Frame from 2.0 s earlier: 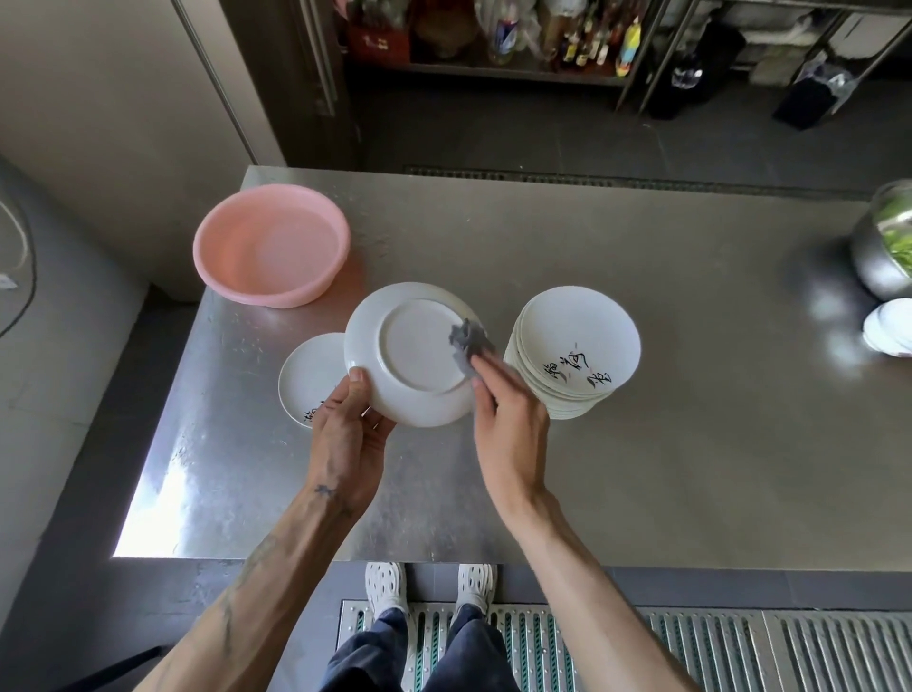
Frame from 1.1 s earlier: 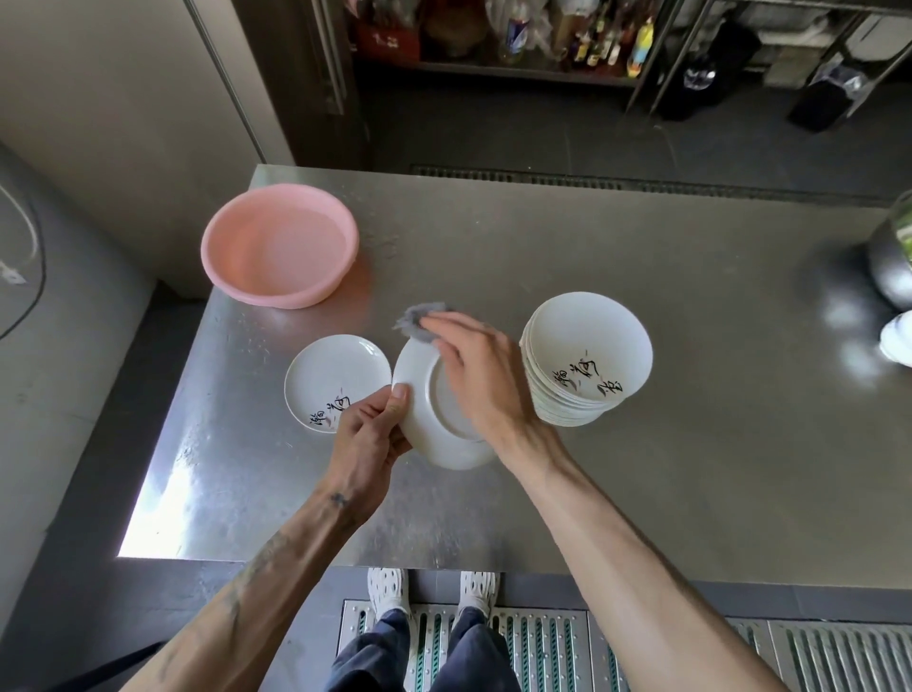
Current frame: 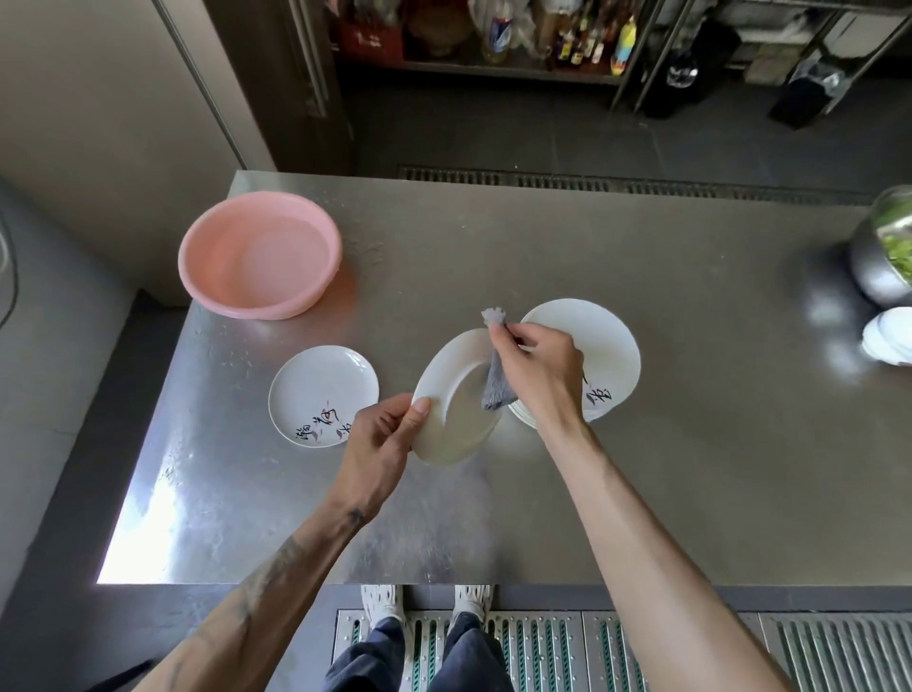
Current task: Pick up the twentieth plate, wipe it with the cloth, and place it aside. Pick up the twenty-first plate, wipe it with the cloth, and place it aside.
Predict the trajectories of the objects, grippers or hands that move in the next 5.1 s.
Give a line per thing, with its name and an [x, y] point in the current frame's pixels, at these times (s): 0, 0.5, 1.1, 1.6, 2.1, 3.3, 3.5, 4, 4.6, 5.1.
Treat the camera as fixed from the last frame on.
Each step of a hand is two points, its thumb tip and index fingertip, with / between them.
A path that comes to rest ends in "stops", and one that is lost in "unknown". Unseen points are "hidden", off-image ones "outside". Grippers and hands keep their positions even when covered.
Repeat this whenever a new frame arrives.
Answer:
white plate with black calligraphy: [459, 397] [498, 361] [567, 348] [577, 351] stops
white plate with black calligraphy: [323, 397] [323, 397] [323, 397] [323, 397] [323, 397] [411, 430] [426, 426] stops
grey cloth: [497, 371] [567, 343] [647, 357] [656, 366] [520, 340] [423, 387] [385, 399] [385, 447] [405, 400] [397, 449]
left hand: [426, 398]/[435, 429] [494, 394]/[505, 374] [558, 397]/[531, 336] [570, 405]/[537, 344] [461, 392]/[446, 361] [412, 474]/[365, 412] stops
right hand: [496, 317]/[507, 358] [559, 343]/[568, 351] [624, 368]/[639, 356] [654, 368]/[656, 354] [517, 347]/[516, 332] [420, 407]/[417, 391] [387, 423]/[382, 411] [398, 462]/[386, 456] [413, 428]/[405, 416] [411, 472]/[401, 462]

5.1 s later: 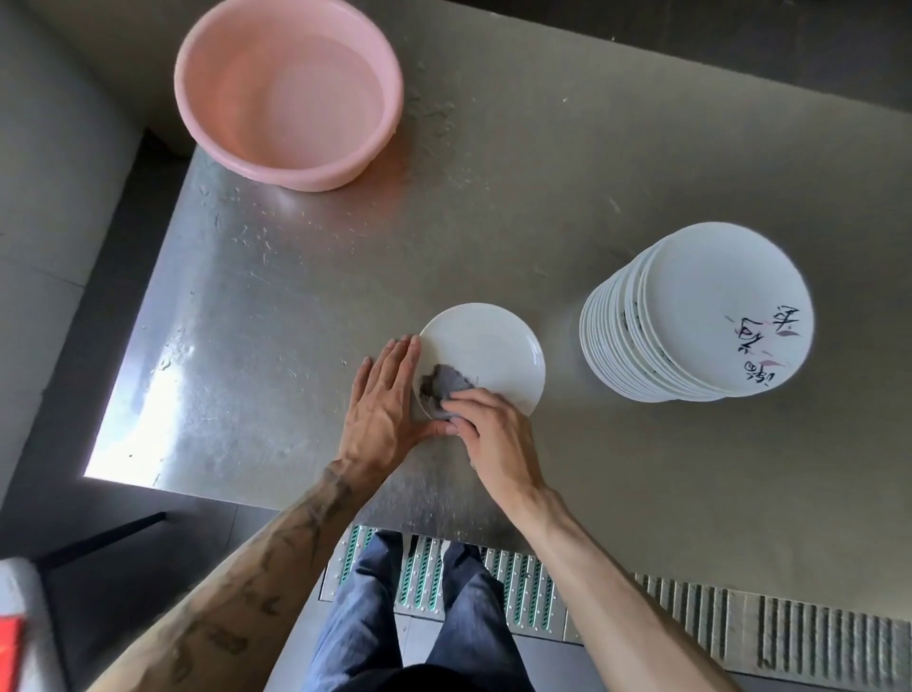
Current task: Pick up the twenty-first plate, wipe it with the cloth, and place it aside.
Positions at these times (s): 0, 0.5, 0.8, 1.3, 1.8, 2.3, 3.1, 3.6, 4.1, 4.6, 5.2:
white plate with black calligraphy: [479, 367] [481, 371] [482, 374] [482, 375] [484, 377] [485, 373] [488, 372] [541, 371] [535, 356] [559, 307] [563, 322]
grey cloth: [443, 388] [458, 391] [472, 396] [500, 329] [502, 330] [470, 406] [555, 394] [502, 308] [555, 239] [664, 280] [605, 230]
left hand: [462, 425]/[411, 341] [463, 430]/[413, 344] [462, 430]/[415, 340] [461, 431]/[419, 336] [461, 432]/[420, 335] [463, 436]/[417, 340] [457, 417]/[479, 383] [515, 362]/[519, 385] [490, 333]/[509, 341] [491, 298]/[532, 290] [503, 311]/[541, 310]
right hand: [457, 419]/[446, 405] [478, 415]/[463, 405] [496, 422]/[481, 406] [536, 356]/[512, 344] [534, 362]/[514, 345] [472, 435]/[463, 418] [562, 397]/[562, 379] [528, 350]/[511, 313] [595, 280]/[578, 233] [677, 331]/[679, 281] [624, 302]/[620, 249]

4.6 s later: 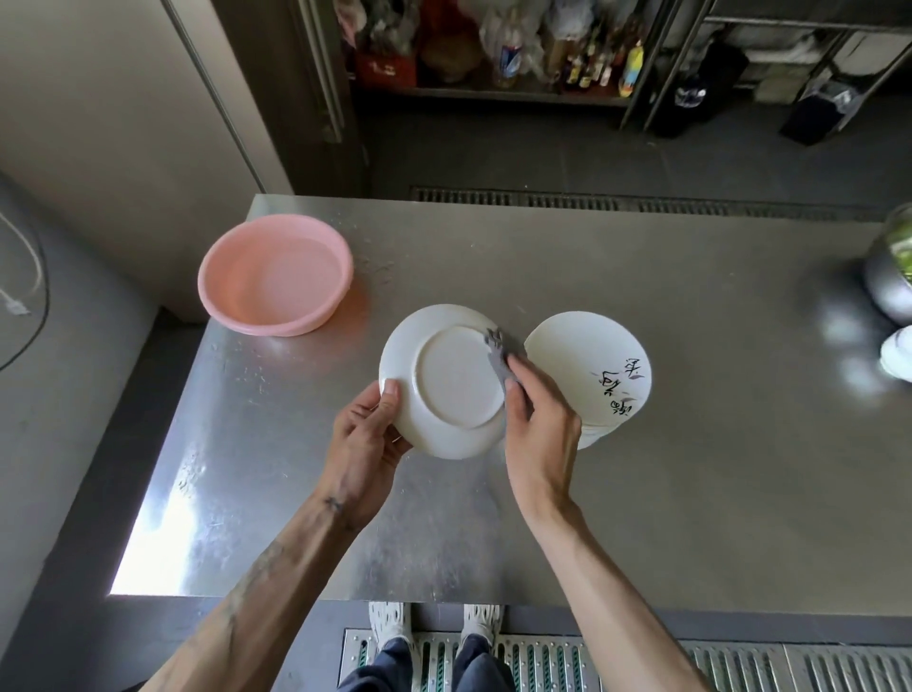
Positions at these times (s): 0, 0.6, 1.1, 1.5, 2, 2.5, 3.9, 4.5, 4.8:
white plate with black calligraphy: [446, 381] [451, 389] [447, 388] [424, 372] [439, 367] [417, 351] [496, 347] [590, 365] [582, 368]
grey cloth: [500, 354] [457, 333] [412, 381] [484, 374] [404, 370] [423, 381] [565, 338] [683, 365] [671, 373]
left hand: [396, 381]/[423, 373] [404, 387]/[432, 384] [395, 393]/[420, 384] [370, 381]/[399, 369] [395, 390]/[414, 370] [364, 368]/[395, 358] [489, 379]/[500, 366] [583, 415]/[547, 344] [581, 423]/[549, 345]
right hand: [516, 383]/[509, 353] [479, 371]/[468, 341] [437, 420]/[421, 389] [502, 382]/[492, 356] [426, 416]/[410, 383] [442, 425]/[428, 393] [556, 327]/[564, 339] [661, 383]/[669, 364] [657, 400]/[657, 363]

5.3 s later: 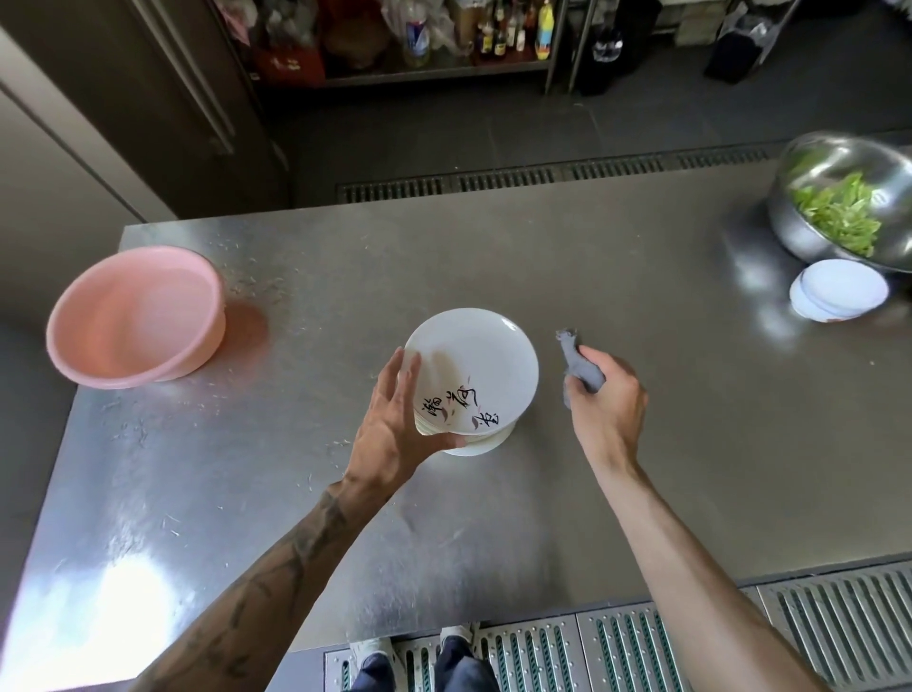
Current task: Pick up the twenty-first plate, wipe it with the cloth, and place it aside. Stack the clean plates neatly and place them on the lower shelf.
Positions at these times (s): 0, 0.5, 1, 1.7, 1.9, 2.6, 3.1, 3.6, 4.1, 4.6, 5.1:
white plate with black calligraphy: [472, 371] [469, 370] [469, 370] [469, 370] [468, 371] [465, 372] [470, 369] [477, 362] [581, 357] outside outside
grey cloth: [577, 365] [558, 388] [577, 411] stops
stack of white plates: [472, 382] [472, 382] [472, 382] [470, 376] [469, 376] [466, 377] [471, 374] [477, 367] [579, 369] outside outside
left hand: [462, 441]/[415, 354] [459, 436]/[407, 350] [437, 395]/[380, 350] [440, 373]/[417, 361] [435, 369]/[415, 358] [434, 369]/[415, 361] [437, 364]/[424, 358] [452, 369]/[428, 354] [545, 377]/[507, 337] outside/[906, 496] outside
right hand: [582, 386]/[570, 358] [570, 407]/[551, 396] [525, 353]/[539, 349] [501, 353]/[514, 348] [493, 356]/[505, 348] [492, 358]/[504, 347] [497, 358]/[510, 346] [510, 351]/[524, 337] [635, 359]/[652, 339] outside outside

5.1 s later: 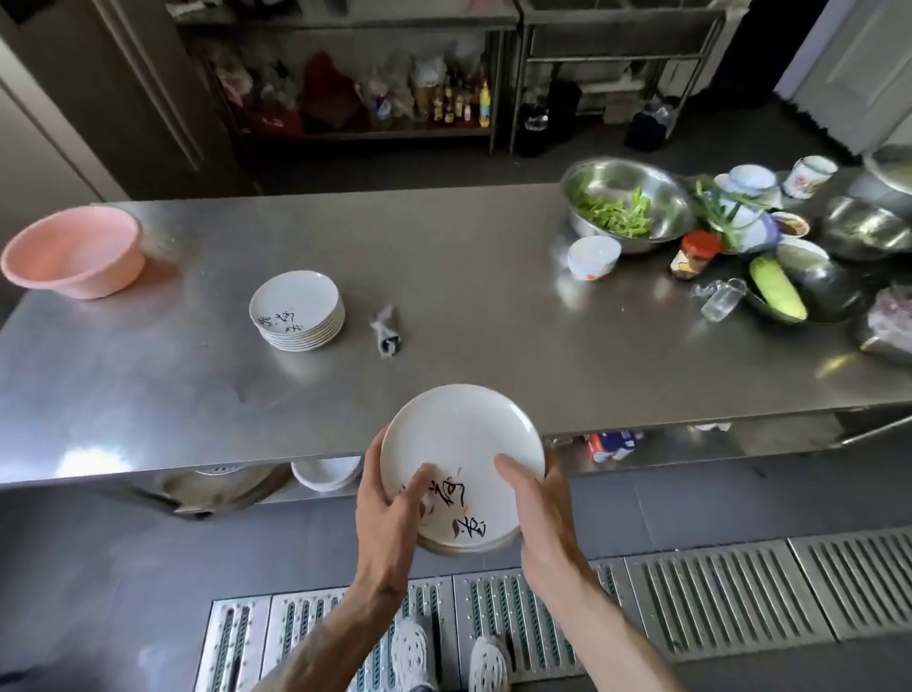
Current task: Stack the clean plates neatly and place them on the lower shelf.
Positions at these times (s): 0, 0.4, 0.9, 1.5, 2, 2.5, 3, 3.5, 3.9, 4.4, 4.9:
white plate with black calligraphy: [462, 464] [458, 508] [452, 486] [449, 462] [449, 450] stops
stack of white plates: [462, 469] [458, 511] [452, 488] [449, 465] [449, 454] stops
left hand: [429, 470]/[403, 427] [441, 522]/[419, 496] [439, 488]/[426, 472] [439, 458]/[429, 444] [438, 445]/[425, 431] [436, 439]/[423, 427] [436, 448]/[427, 451] [445, 478]/[430, 447] [405, 402]/[385, 365] [274, 292]/[254, 262] [260, 298]/[247, 281]
right hand: [497, 463]/[518, 438] [485, 518]/[501, 503] [467, 483]/[476, 474] [460, 449]/[480, 443] [458, 437]/[471, 434] [457, 433]/[469, 428] [450, 443]/[455, 448] [449, 479]/[465, 453] [424, 386]/[440, 353] [321, 281]/[342, 249] [299, 286]/[317, 272]

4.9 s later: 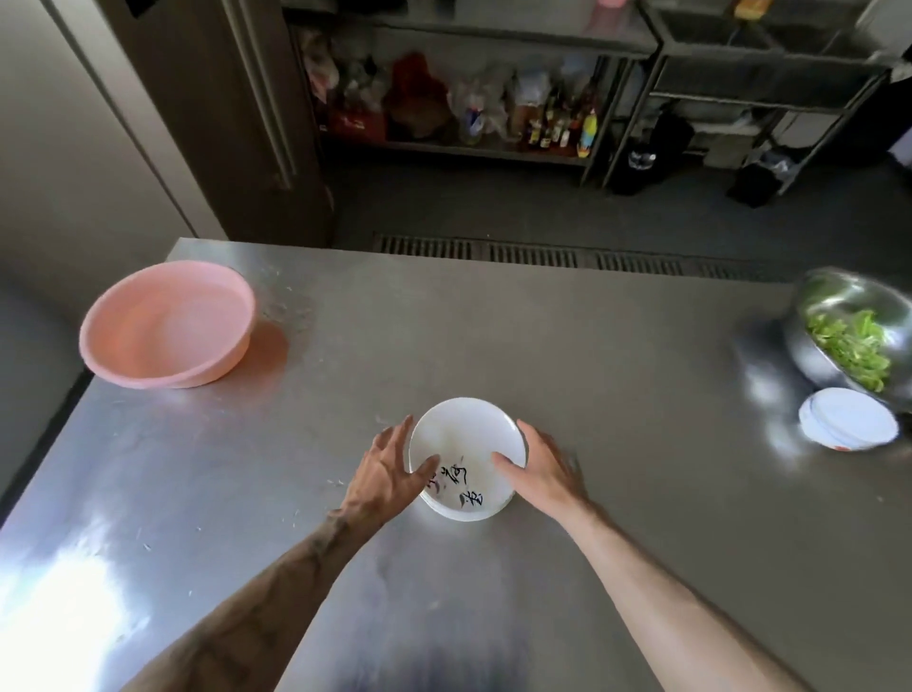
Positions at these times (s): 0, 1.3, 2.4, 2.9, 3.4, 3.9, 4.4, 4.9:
stack of white plates: [466, 458] [561, 508] outside outside [572, 595] [556, 551] stops
left hand: [436, 458]/[407, 417] [552, 516]/[520, 440] outside outside [573, 617]/[554, 576] [552, 568]/[538, 532] [555, 569]/[539, 531] [548, 562]/[535, 529]
right hand: [498, 454]/[511, 424] [592, 520]/[627, 471] outside outside [588, 608]/[602, 578] [568, 560]/[584, 532] stops

